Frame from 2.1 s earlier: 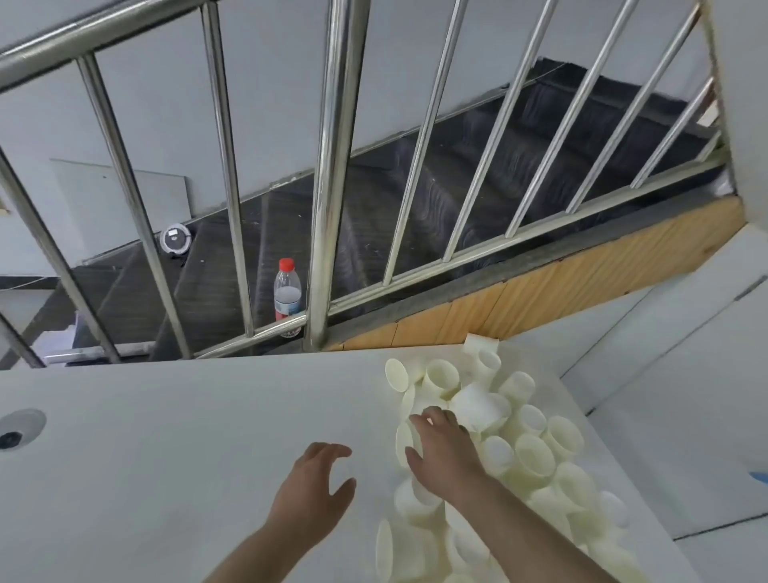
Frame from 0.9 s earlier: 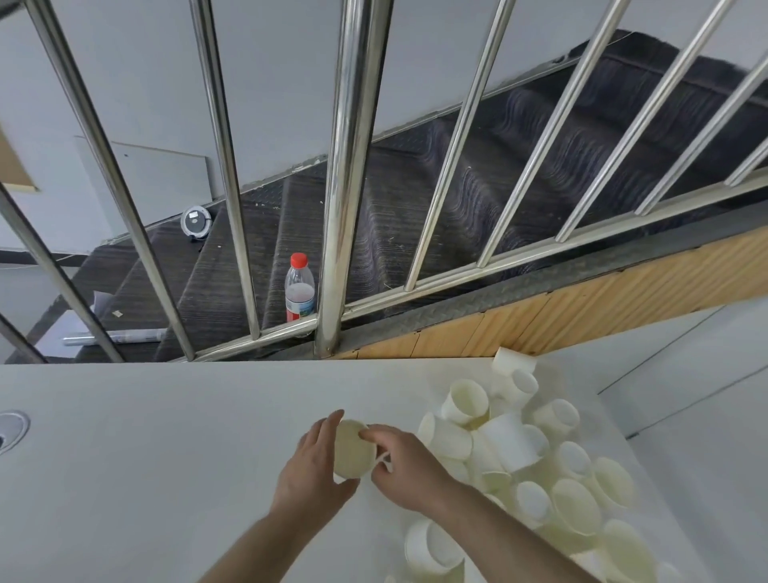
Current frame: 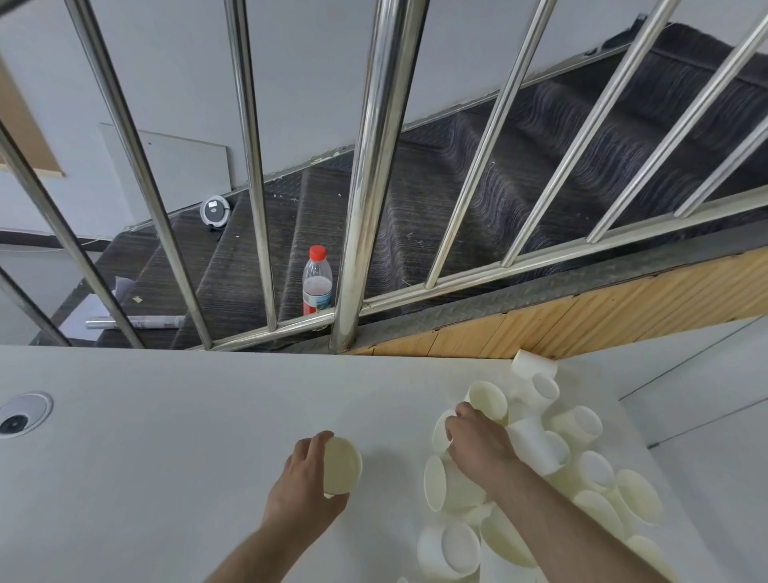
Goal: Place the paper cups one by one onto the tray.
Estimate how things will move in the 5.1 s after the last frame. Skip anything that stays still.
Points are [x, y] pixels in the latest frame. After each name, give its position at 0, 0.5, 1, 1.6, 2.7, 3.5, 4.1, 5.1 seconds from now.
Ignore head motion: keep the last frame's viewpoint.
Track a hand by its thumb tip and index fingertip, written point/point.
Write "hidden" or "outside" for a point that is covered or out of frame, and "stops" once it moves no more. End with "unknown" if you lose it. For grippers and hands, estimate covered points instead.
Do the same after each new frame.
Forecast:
white paper cup: [340, 466] [333, 468] [335, 472] outside outside outside outside outside
white paper cup: [445, 433] [406, 428] [391, 446] outside outside outside outside outside
left hand: [347, 483]/[332, 426] [345, 486]/[324, 421] [335, 486]/[341, 424] outside/[278, 572] outside outside outside outside/[460, 551]
right hand: [461, 433]/[451, 429] [408, 452]/[416, 426] [401, 459]/[383, 412] outside/[342, 551] outside outside outside outside

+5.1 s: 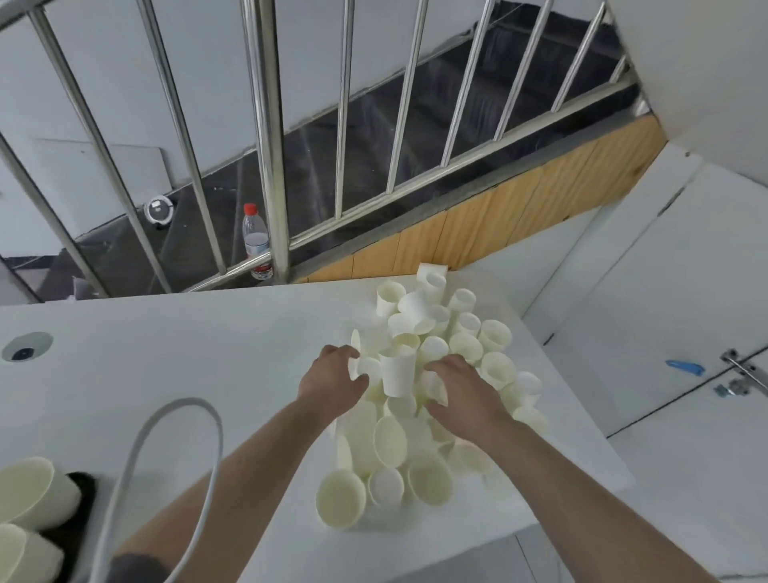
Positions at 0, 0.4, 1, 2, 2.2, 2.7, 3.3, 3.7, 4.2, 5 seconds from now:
white paper cup: [370, 340] [367, 345] [368, 355] [336, 347] [327, 347] [323, 352] [319, 348] [290, 386] [186, 491] outside
white paper cup: [416, 310] [416, 310] [417, 311] [396, 289] [365, 303] [351, 338] [353, 327] [334, 360] [251, 459] outside
left hand: [363, 370]/[355, 349] [366, 341]/[350, 324] [371, 354]/[353, 331] [341, 345]/[332, 312] [333, 345]/[322, 309] [331, 352]/[316, 314] [324, 349]/[314, 315] [296, 396]/[282, 353] [187, 521]/[168, 452] outside
right hand: [425, 396]/[426, 360] [420, 346]/[419, 322] [418, 314]/[426, 295] [389, 298]/[406, 256] [359, 314]/[358, 279] [351, 348]/[343, 314] [356, 335]/[343, 304] [336, 376]/[320, 335] [249, 488]/[228, 428] outside

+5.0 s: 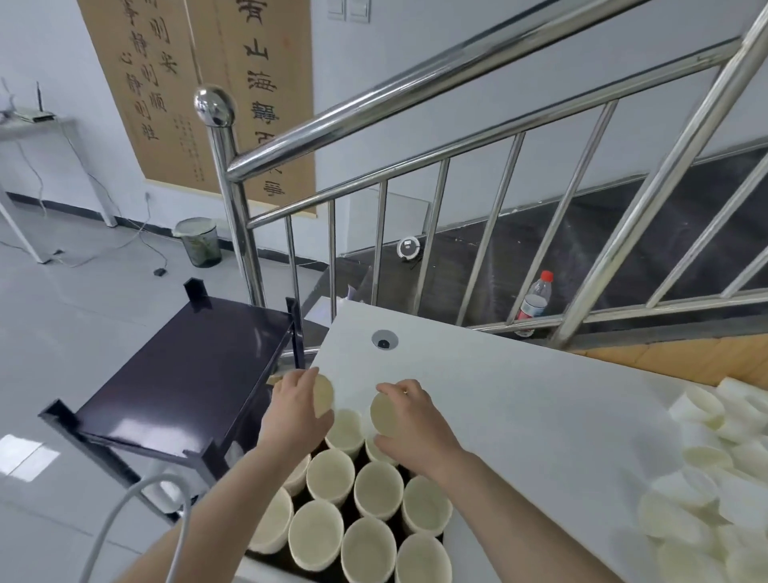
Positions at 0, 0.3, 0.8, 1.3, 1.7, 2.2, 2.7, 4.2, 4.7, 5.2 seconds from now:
white paper cup: [319, 396] [310, 403] [311, 417] [311, 417] [304, 419] stops
white paper cup: [385, 414] [352, 414] [341, 428] stops
white paper cup: [700, 451] [700, 451] [700, 451] [700, 451] [700, 451] [700, 451] [700, 451] [649, 426] [638, 427] [620, 434]
left hand: [330, 405]/[314, 362] [316, 414]/[306, 369] [313, 424]/[311, 388] [328, 414]/[326, 384] [448, 446]/[444, 412] [681, 559]/[663, 510] [723, 499]/[706, 464] [675, 435]/[657, 400] [674, 435]/[646, 386] [649, 438]/[633, 398]
right hand: [379, 430]/[377, 381] [350, 427]/[349, 381] [340, 441]/[349, 409] [362, 435]/[365, 400] [497, 467]/[498, 428] [760, 575]/[752, 529] outside [687, 430]/[673, 389] [684, 417]/[671, 397] [708, 417]/[704, 417]

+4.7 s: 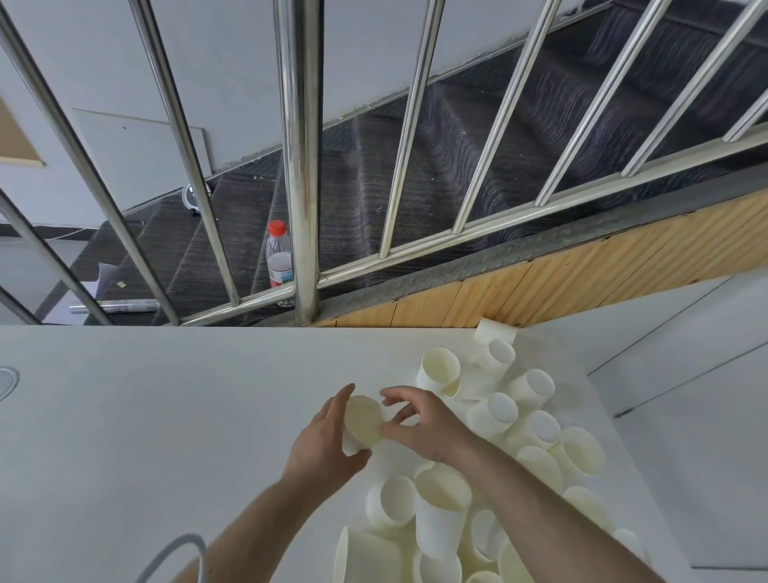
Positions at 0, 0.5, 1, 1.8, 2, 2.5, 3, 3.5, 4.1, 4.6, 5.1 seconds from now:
white paper cup: [362, 423] [347, 432] [341, 429] [337, 436] [333, 453] outside outside outside outside outside outside
white paper cup: [437, 370] [434, 373] [396, 419] [393, 412] [398, 421] outside outside outside outside outside outside
left hand: [372, 445]/[351, 380] [351, 451]/[341, 396] [336, 449]/[333, 394] [341, 449]/[342, 396] [341, 468]/[339, 411] outside/[228, 561] outside outside outside outside outside
right hand: [376, 424]/[380, 387] [437, 388]/[438, 386] [411, 436]/[408, 423] [395, 431]/[388, 380] [397, 445]/[393, 385] outside/[321, 529] outside outside outside outside outside

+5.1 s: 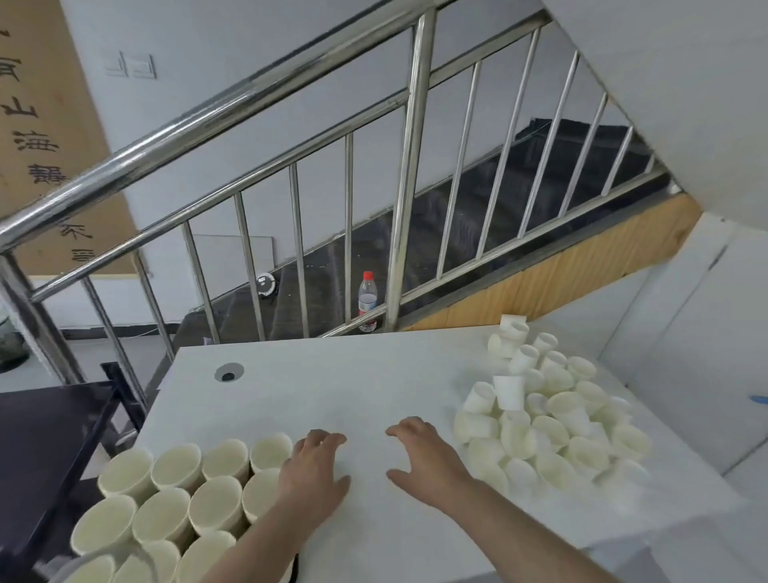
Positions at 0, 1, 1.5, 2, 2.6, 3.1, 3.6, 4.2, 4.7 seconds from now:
white paper cup: [480, 398] [480, 398] [480, 397] [487, 398] [435, 381] [427, 388] [439, 351] [438, 367] [437, 383]
white paper cup: [509, 392] [509, 392] [506, 386] [528, 360] [481, 359] [466, 378] [471, 365] [471, 365] [466, 375]
left hand: [350, 467]/[348, 426] [495, 399]/[487, 374] [480, 394]/[472, 371] [494, 395]/[487, 373] [441, 376]/[433, 357] [431, 384]/[423, 363] [443, 348]/[424, 342] [444, 378]/[425, 347] [436, 395]/[429, 366]
right hand: [386, 463]/[386, 422] [517, 390]/[524, 365] [495, 379]/[502, 360] [521, 359]/[524, 339] [473, 365]/[473, 341] [463, 388]/[456, 364] [457, 353]/[454, 355] [462, 362]/[449, 354] [470, 382]/[454, 361]

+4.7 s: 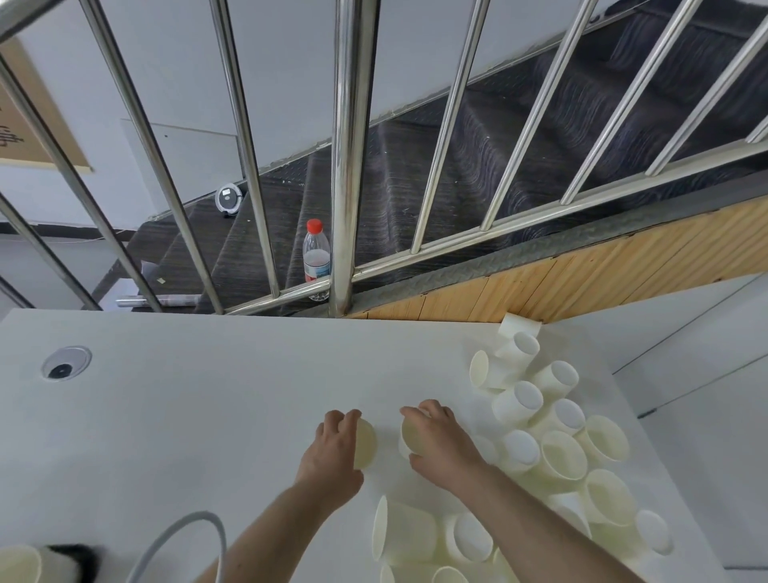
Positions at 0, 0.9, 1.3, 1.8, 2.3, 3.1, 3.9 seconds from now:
white paper cup: [361, 444] outside outside outside outside outside outside
white paper cup: [413, 436] outside outside outside outside outside outside
left hand: [354, 464]/[358, 409] outside/[232, 581] outside outside outside outside outside
right hand: [416, 449]/[402, 403] outside/[322, 560] outside outside outside outside/[15, 537] outside

